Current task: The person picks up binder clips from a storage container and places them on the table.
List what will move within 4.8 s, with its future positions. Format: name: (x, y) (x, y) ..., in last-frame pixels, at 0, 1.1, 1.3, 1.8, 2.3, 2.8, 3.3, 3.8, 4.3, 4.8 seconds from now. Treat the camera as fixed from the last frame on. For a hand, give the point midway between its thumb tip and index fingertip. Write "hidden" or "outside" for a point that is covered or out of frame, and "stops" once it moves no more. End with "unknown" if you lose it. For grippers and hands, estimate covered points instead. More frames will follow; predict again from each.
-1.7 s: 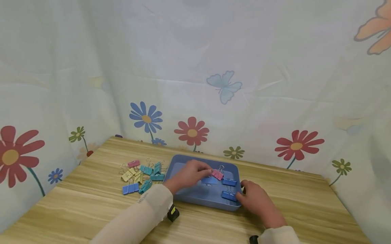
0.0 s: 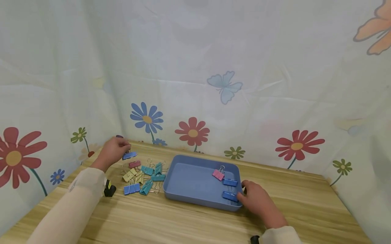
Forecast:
blue binder clip: (129, 156) (122, 167) stops
left hand: (136, 145) (130, 162) (130, 163) (131, 155) (149, 148) (171, 152) (194, 162) (209, 171) (222, 179) (233, 185)

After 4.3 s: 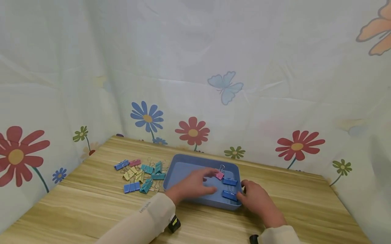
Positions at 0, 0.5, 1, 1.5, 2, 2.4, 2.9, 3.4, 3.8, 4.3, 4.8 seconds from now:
blue binder clip: (230, 196) (230, 196) (232, 192) (233, 193) (232, 195) (230, 195) (228, 196) (225, 192) (206, 182) (184, 172) (149, 163)
left hand: (221, 178) (232, 185) (240, 190) (240, 192) (238, 190) (237, 187) (236, 184) (231, 181) (216, 172) (191, 161) (156, 153)

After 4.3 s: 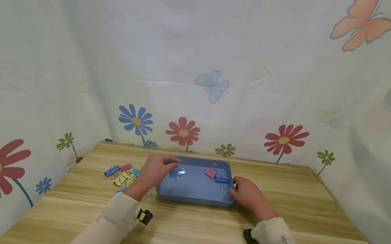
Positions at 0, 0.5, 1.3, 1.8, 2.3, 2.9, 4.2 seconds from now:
blue binder clip: (177, 173) (141, 166) (106, 179) (106, 182) (109, 182) (111, 182) hidden
left hand: (183, 162) (147, 156) (114, 168) (114, 174) (117, 179) (118, 179) (140, 169)

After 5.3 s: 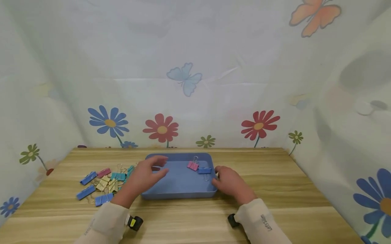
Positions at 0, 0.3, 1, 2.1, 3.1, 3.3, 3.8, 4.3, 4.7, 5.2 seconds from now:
blue binder clip: (205, 171) (205, 171) (205, 171) (207, 169) (203, 175) (203, 176) (193, 176) (162, 169) (127, 173) (93, 187)
left hand: (172, 163) (182, 163) (195, 161) (214, 167) (205, 169) (205, 168) (196, 165) (166, 158) (132, 162) (98, 175)

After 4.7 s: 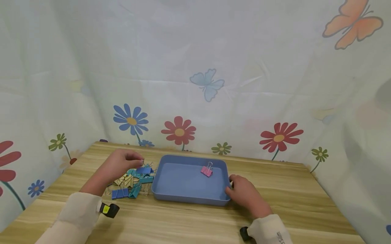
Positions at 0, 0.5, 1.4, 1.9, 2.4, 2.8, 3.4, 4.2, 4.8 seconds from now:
blue binder clip: (144, 170) (111, 180) (102, 194) stops
left hand: (149, 160) (116, 169) (106, 188) (106, 192) (115, 184) (128, 178) (155, 162) (182, 155) (194, 155)

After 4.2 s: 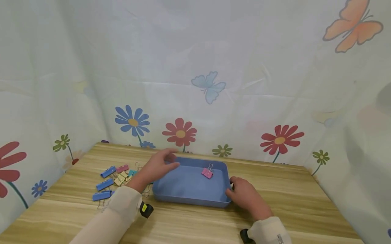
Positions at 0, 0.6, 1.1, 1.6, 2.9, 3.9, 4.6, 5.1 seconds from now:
pink binder clip: (207, 174) (207, 174) (207, 174) (207, 174) (209, 178) (196, 170) (168, 152) (144, 152)
left hand: (183, 156) (195, 157) (208, 158) (214, 160) (215, 169) (201, 162) (171, 145) (147, 144)

